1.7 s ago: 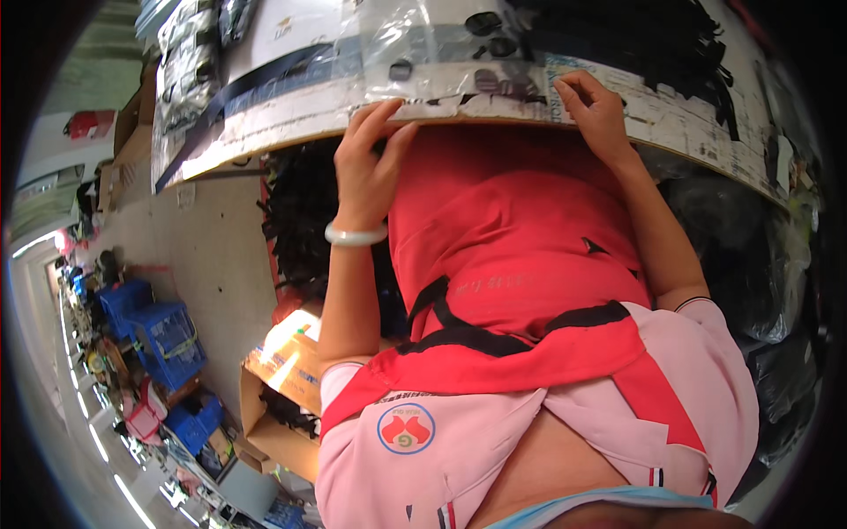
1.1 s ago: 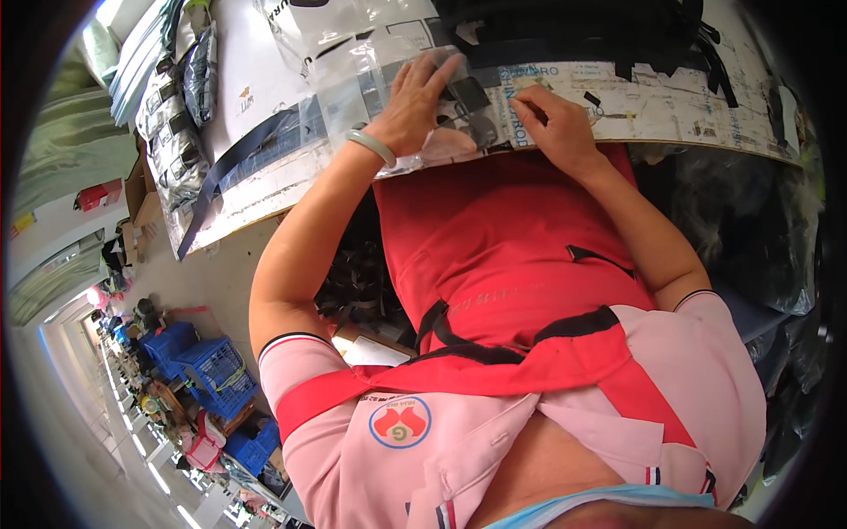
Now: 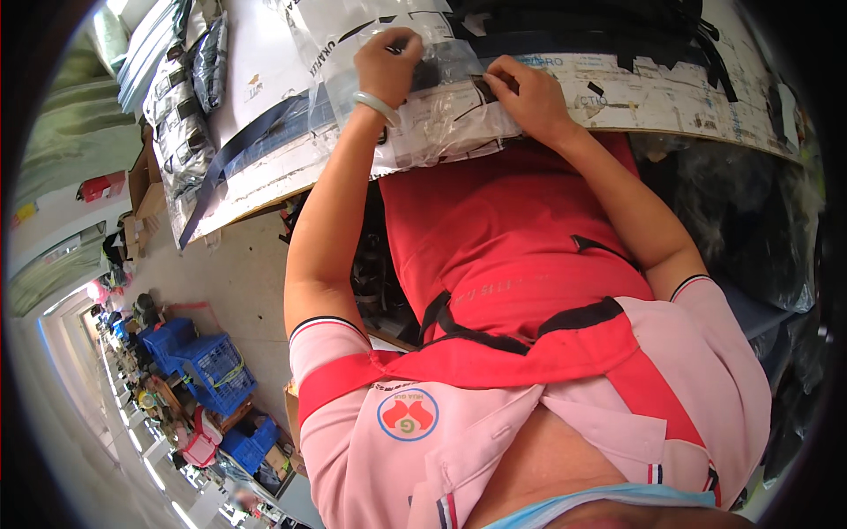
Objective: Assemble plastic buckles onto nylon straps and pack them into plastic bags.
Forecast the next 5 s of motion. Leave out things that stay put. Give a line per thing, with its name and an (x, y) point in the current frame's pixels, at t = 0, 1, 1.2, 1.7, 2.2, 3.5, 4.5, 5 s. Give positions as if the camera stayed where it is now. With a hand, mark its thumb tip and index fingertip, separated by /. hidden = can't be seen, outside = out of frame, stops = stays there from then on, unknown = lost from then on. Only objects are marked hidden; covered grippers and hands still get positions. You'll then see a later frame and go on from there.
handful of black plastic buckles: (400, 46) (490, 178) (487, 161) (466, 142) (482, 160) (475, 198) (470, 187) (459, 188)
black nylon strap: hidden hidden hidden (609, 58) (534, 86) (538, 208) (485, 176) (483, 182)
left hand: (419, 41)/(415, 39) (505, 192)/(504, 189) (490, 172)/(492, 184) (464, 131)/(479, 134) (474, 142)/(492, 150) (470, 168)/(491, 173) (462, 175)/(472, 168) (471, 184)/(467, 170)
right hand: (490, 79)/(493, 77) (512, 175)/(517, 181) (515, 170)/(518, 176) (622, 66)/(608, 53) (530, 74)/(529, 61) (506, 165)/(500, 175) (491, 179)/(486, 172) (482, 161)/(484, 163)

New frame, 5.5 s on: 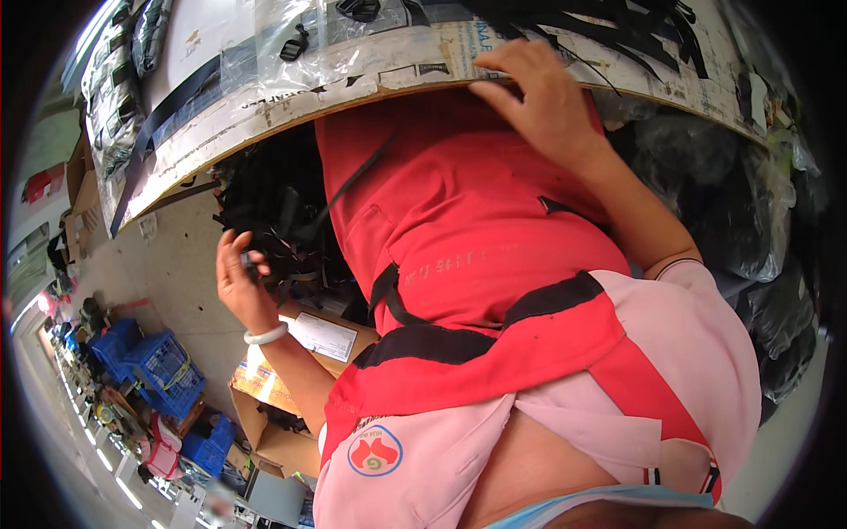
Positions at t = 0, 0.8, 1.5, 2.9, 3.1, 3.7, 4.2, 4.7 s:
handful of black plastic buckles: (247, 264) (403, 199) (387, 167) (392, 161) (395, 159) (239, 273) (391, 156) (395, 166)
black nylon strap: hidden (461, 165) (451, 141) (414, 129) (421, 142) (329, 179) hidden hidden
black nylon strap: hidden hidden hidden hidden hidden hidden (639, 95) (440, 158)
left hand: (235, 248)/(238, 230) (430, 196)/(448, 177) (409, 149)/(414, 147) (393, 130)/(399, 122) (399, 136)/(400, 124) (211, 267)/(223, 248) (397, 143)/(402, 119) (393, 155)/(402, 129)
right hand: (483, 81)/(489, 67) (426, 158)/(424, 163) (429, 116)/(418, 114) (430, 135)/(443, 137) (417, 133)/(433, 144) (562, 59)/(565, 45) (654, 107)/(651, 93) (454, 161)/(452, 157)

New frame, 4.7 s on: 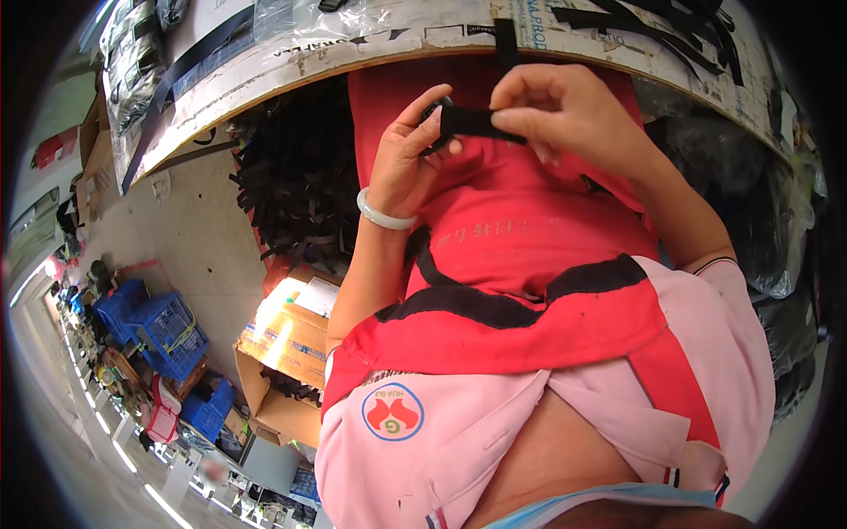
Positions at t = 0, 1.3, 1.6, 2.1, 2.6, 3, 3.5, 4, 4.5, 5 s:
handful of black plastic buckles: (435, 126) (451, 129) (451, 128) (456, 134) (450, 145) (457, 123) (447, 134) (449, 118) (434, 126) (421, 151)
black nylon strap: (487, 122) (516, 139) (516, 140) (515, 145) (502, 132) (466, 118) (480, 126) (469, 101) (477, 111) (453, 128)
left hand: (435, 115)/(445, 90) (447, 116)/(456, 89) (448, 119)/(456, 90) (459, 127)/(470, 95) (453, 127)/(471, 107) (461, 121)/(468, 99) (446, 118)/(461, 107) (452, 107)/(458, 105) (462, 110)/(460, 102) (441, 139)/(444, 127)
right hand: (506, 123)/(501, 120) (501, 97)/(497, 102) (500, 94)/(496, 101) (494, 107)/(492, 116) (490, 106)/(481, 111) (474, 116)/(466, 115) (480, 116)/(469, 111) (490, 101)/(481, 96) (480, 102)/(478, 85) (452, 97)/(453, 108)

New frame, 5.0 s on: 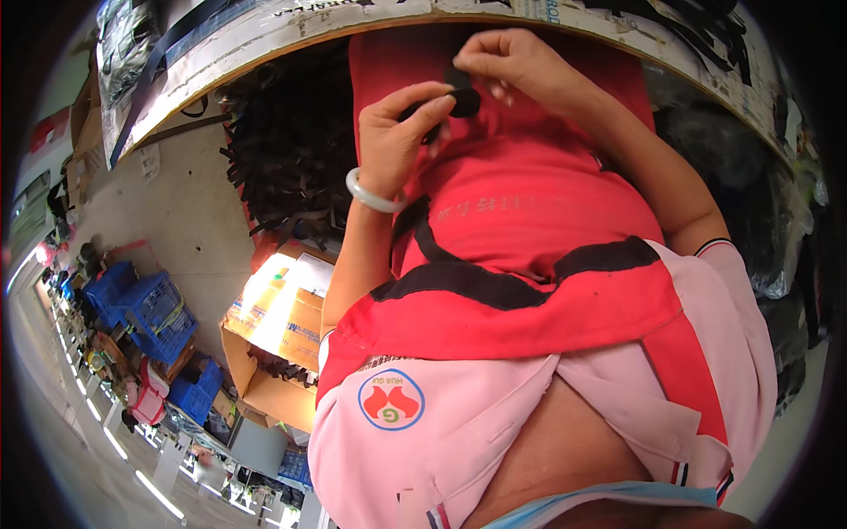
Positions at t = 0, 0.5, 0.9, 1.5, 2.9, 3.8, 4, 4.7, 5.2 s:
handful of black plastic buckles: (426, 116) (264, 187) (438, 99) (463, 68) (441, 111) (455, 105) (286, 164) (431, 89) (448, 77)
black nylon strap: hidden hidden hidden outside (519, 106) (476, 83) (408, 111) hidden hidden
black nylon strap: hidden hidden hidden hidden hidden hidden hidden (518, 89) (516, 118)
left hand: (448, 105)/(451, 94) (262, 182)/(251, 163) (450, 104)/(446, 92) (457, 63)/(470, 69) (443, 64)/(468, 63) (450, 99)/(459, 94) (263, 142)/(268, 123) (432, 85)/(441, 55) (458, 82)/(472, 75)
right hand: (461, 63)/(461, 75) (451, 80)/(447, 85) (459, 93)/(457, 90) outside (490, 63)/(483, 61) (495, 53)/(492, 66) (585, 15)/outside (526, 92)/(516, 73) (481, 89)/(481, 102)

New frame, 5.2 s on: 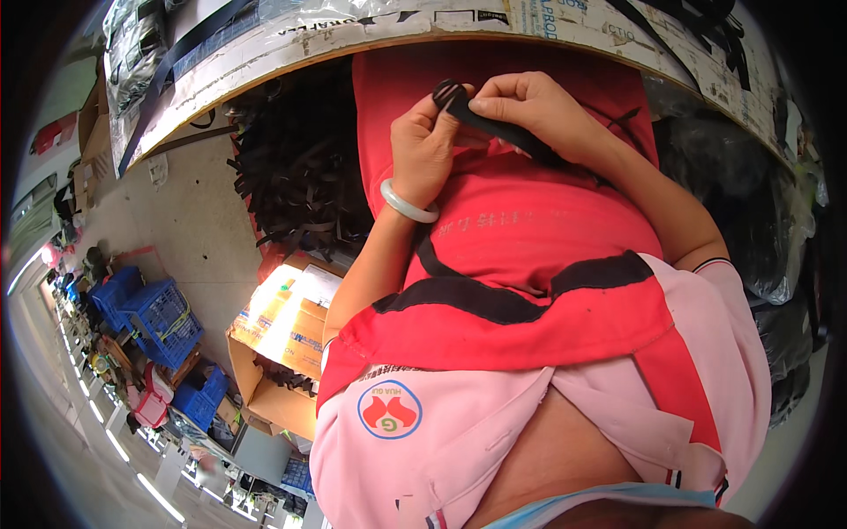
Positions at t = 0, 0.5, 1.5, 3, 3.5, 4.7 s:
handful of black plastic buckles: (447, 95) (457, 88) (467, 87) hidden hidden hidden
black nylon strap: (513, 135) (515, 127) (487, 110) hidden hidden hidden
left hand: (457, 100)/(471, 92) (469, 109)/(463, 109) (462, 95)/(460, 83) outside outside outside
right hand: (478, 107)/(479, 119) (474, 91)/(468, 91) (487, 95)/(490, 85) (474, 93)/(477, 93) (493, 85)/(493, 87) outside

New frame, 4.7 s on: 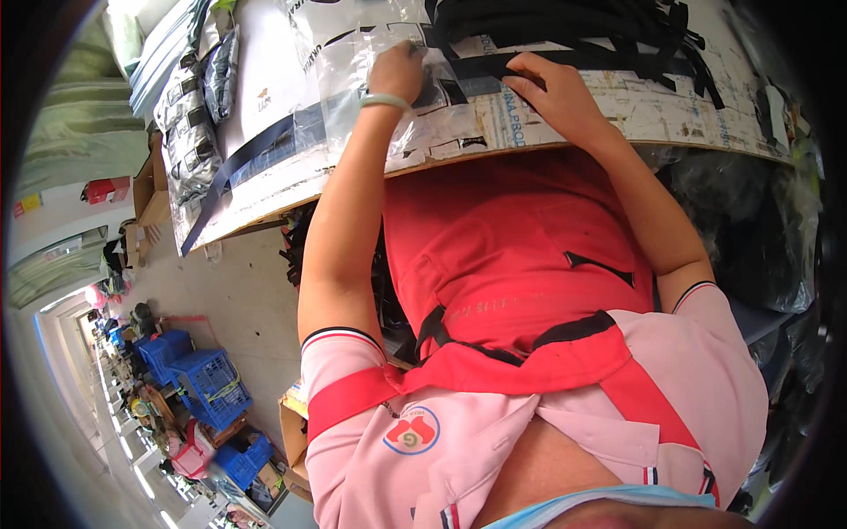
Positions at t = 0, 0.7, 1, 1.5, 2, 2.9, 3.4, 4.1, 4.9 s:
black plastic buckle: hidden (445, 163) (455, 169) (460, 177) (457, 170) hidden hidden hidden hidden
black plastic buckle: (421, 73) (444, 200) (454, 207) (464, 216) (455, 215) (405, 228) (385, 234) (455, 200) (471, 194)
black nylon strap: (529, 66) (488, 164) (486, 179) (481, 184) (469, 177) (421, 215) hidden hidden hidden
black nylon strap: hidden hidden hidden hidden hidden hidden (622, 60) (553, 106) (527, 161)
left hand: (428, 58)/(409, 56) (424, 157)/(447, 156) (436, 158)/(462, 163) (456, 173)/(472, 178) (449, 175)/(458, 173) (364, 258)/(371, 257) (380, 240)/(379, 214) (451, 193)/(457, 181) (474, 199)/(477, 201)
right hand: (510, 80)/(514, 77) (486, 151)/(486, 156) (483, 168)/(485, 174) (473, 172)/(470, 170) (485, 174)/(483, 171) (507, 110)/(506, 106) (560, 120)/(561, 86) (544, 135)/(543, 105) (486, 189)/(478, 177)

